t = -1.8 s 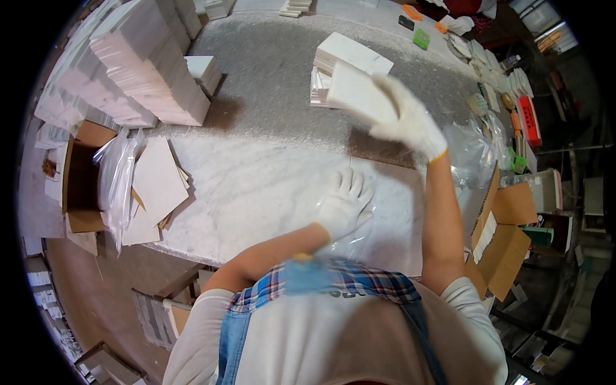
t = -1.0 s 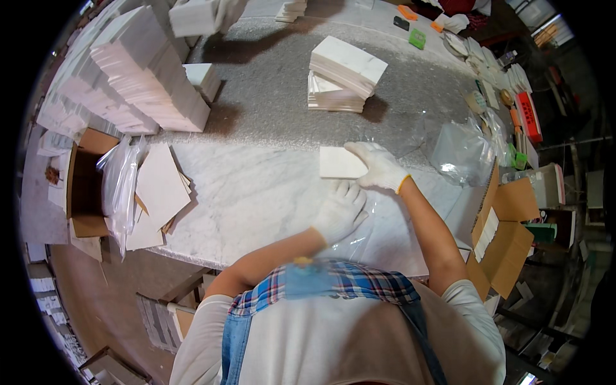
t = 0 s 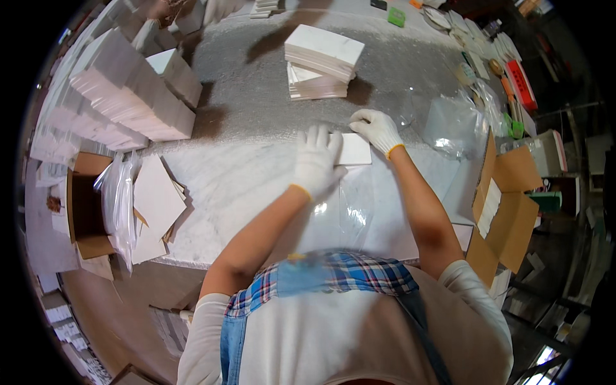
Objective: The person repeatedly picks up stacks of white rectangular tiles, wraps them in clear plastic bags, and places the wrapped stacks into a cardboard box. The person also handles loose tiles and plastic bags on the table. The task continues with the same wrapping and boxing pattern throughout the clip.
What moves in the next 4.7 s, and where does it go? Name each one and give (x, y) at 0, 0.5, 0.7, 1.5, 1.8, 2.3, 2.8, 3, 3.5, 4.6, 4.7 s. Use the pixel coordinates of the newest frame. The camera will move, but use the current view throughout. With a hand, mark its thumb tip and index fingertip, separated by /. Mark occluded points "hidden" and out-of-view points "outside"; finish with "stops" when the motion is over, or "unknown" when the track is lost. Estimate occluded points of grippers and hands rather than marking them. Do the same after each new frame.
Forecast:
small stack of white tiles: (339, 149) (342, 156) (342, 156) (338, 162) (338, 162) (338, 162) (338, 162) (338, 162) hidden hidden hidden
small stack of white tiles: hidden hidden hidden hidden hidden (334, 45) (330, 47) (331, 44) (347, 145) (338, 215) (338, 215)
clear plastic wrapping sheet: (344, 188) (349, 191) (350, 192) (346, 199) (348, 200) (348, 192) (351, 189) (351, 190) (358, 204) (347, 222) (346, 222)
left hand: (344, 167)/(340, 136) (340, 176)/(335, 138) (341, 177)/(335, 139) (320, 163)/(322, 158) (311, 178)/(318, 170) (307, 73)/(315, 37) (309, 62)/(325, 35) (311, 57)/(323, 28) (339, 166)/(332, 128) (306, 184)/(310, 156) (309, 190)/(313, 160)
right hand: (354, 125)/(354, 121) (350, 118)/(350, 115) (351, 118)/(351, 115) (358, 170)/(355, 165) (363, 181)/(359, 175) (364, 186)/(359, 177) (365, 189)/(359, 182) (363, 189)/(358, 181) (363, 190)/(358, 181) (354, 213)/(351, 204) (354, 211)/(352, 202)

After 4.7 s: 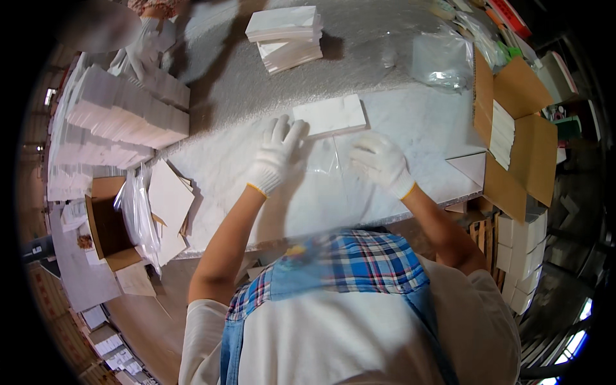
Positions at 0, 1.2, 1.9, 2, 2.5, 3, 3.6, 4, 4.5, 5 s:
small stack of white tiles: hidden hidden hidden hidden (281, 23) (288, 24) (304, 62) (343, 167) stops
clear plastic wrapping sheet: (337, 168) (329, 149) (331, 136) (333, 135) (329, 132) (322, 131) (327, 138) (326, 129) (324, 124) (327, 122)
left hand: (306, 153)/(301, 122) (312, 126)/(311, 141) (312, 122)/(308, 127) (315, 117)/(308, 128) (235, 70)/(224, 71) (272, 42)/(287, 9) (294, 85)/(294, 54) (350, 190)/(336, 154) (348, 193)/(337, 151) (348, 191)/(339, 150)
right hand: (354, 163)/(349, 153) (349, 116)/(350, 113) (339, 99)/(340, 96) (341, 99)/(343, 97) (336, 98)/(345, 98) (337, 101)/(345, 103) (338, 98)/(342, 100) (336, 97)/(340, 98) (338, 91)/(340, 92) (344, 81)/(345, 82)

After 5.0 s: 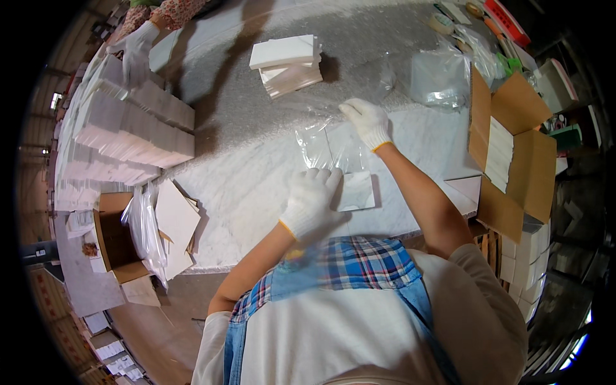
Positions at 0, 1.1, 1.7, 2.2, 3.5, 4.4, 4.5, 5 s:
clear plastic wrapping sheet: (327, 146) (326, 137) (358, 203) (343, 220) (343, 210) (347, 217) stops
left hand: (347, 215)/(338, 175) (302, 108)/(303, 108) (333, 240)/(333, 223) (338, 270)/(339, 265) (332, 263)/(347, 259) (336, 263)/(352, 260) (337, 263)/(352, 260) (344, 270)/(359, 264)
right hand: (343, 106)/(344, 105) (354, 103)/(353, 87) (397, 189)/(394, 176) (375, 263)/(378, 258) (369, 209)/(366, 206) (363, 220)/(378, 204) (362, 223)/(377, 205) (369, 230)/(354, 218)

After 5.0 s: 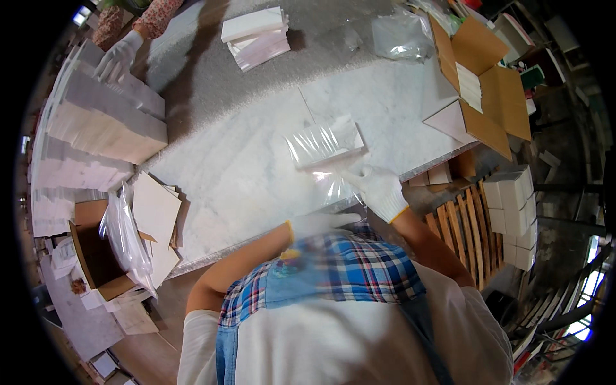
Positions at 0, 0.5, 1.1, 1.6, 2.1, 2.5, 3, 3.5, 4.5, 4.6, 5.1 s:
small stack of white tiles: hidden (256, 18) (260, 24) (328, 125) (331, 135) (322, 141) stops
clear plastic wrapping sheet: (334, 173) (333, 180) (332, 179) (330, 178) (334, 180) (336, 175) (325, 139) (313, 123) (305, 128) stops
left hand: (344, 231)/(357, 223) (270, 52)/(265, 37) (250, 43)/(251, 18) (330, 153)/(311, 113) (332, 157)/(315, 114) (287, 176)/(292, 134) (289, 127)/(293, 127) (283, 117)/(288, 122) (257, 44)/(258, 13) (258, 44)/(259, 19) (267, 50)/(251, 33)
right hand: (361, 181)/(343, 172) (361, 182)/(348, 175) (364, 187)/(349, 178) (359, 184)/(344, 176) (362, 186)/(346, 182) (367, 140)/(353, 134) (358, 109)/(353, 83) (318, 99)/(316, 98) (323, 103)/(325, 107) stops

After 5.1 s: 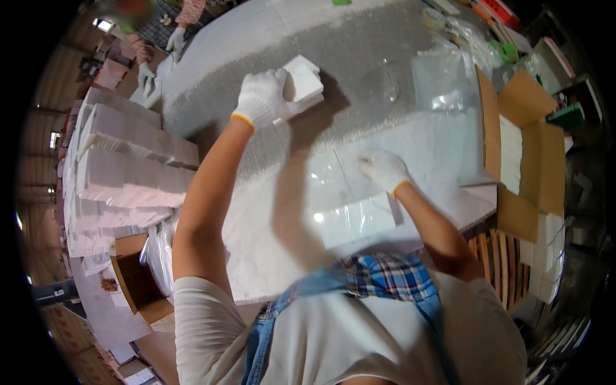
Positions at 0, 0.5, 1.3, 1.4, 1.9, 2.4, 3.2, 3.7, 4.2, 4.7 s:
small stack of white tiles: (289, 90) (359, 209) (354, 220) (354, 220) (354, 220) (358, 217) (360, 213) (358, 213) (354, 215) (358, 227)
clear plastic wrapping sheet: (342, 188) (344, 168) (343, 188) (345, 183) (354, 230) (360, 218) (360, 216) (359, 215) (354, 216) (358, 228)
left hand: (298, 108)/(278, 85) (368, 233)/(347, 196) (321, 184)/(290, 158) (324, 183)/(313, 158) (336, 258)/(336, 250) (343, 243)/(338, 202) (339, 235)/(340, 203) (351, 241)/(335, 198) (345, 222)/(341, 214) (351, 257)/(316, 216)
right hand: (358, 165)/(360, 163) (353, 161)/(357, 158) (365, 162)/(358, 155) (372, 168)/(363, 159) (393, 238)/(387, 231) (389, 241)/(386, 235) (394, 228)/(397, 217) (402, 191)/(396, 181) (369, 207)/(377, 182) (384, 245)/(394, 184)

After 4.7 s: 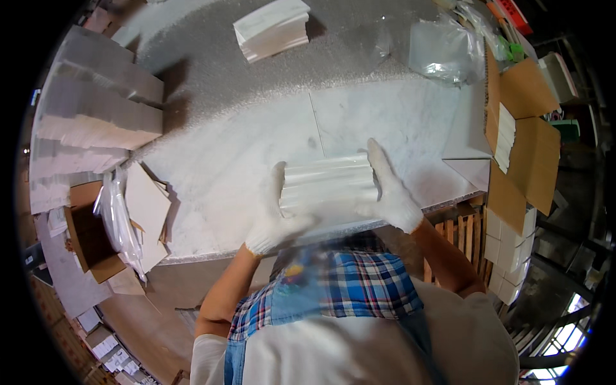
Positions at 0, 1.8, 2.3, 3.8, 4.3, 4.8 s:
small stack of white tiles: (327, 183) (305, 206) (325, 197) (315, 203) (316, 207) (308, 208)
clear plastic wrapping sheet: (327, 185) (305, 205) (327, 195) (315, 202) (316, 207) (308, 209)
white cardboard sheet: (147, 198) (147, 198) (147, 198) (506, 117) (526, 136) (507, 133)
left hand: (315, 217)/(280, 166) (292, 236)/(279, 176) (161, 181)/(139, 171) (465, 141)/(453, 140) (529, 157)/(518, 153) (497, 150)/(492, 140)
right hand: (355, 208)/(374, 142) (327, 233)/(327, 182) (352, 227)/(355, 176) (332, 233)/(330, 181) (327, 236)/(330, 186) (329, 229)/(326, 181)

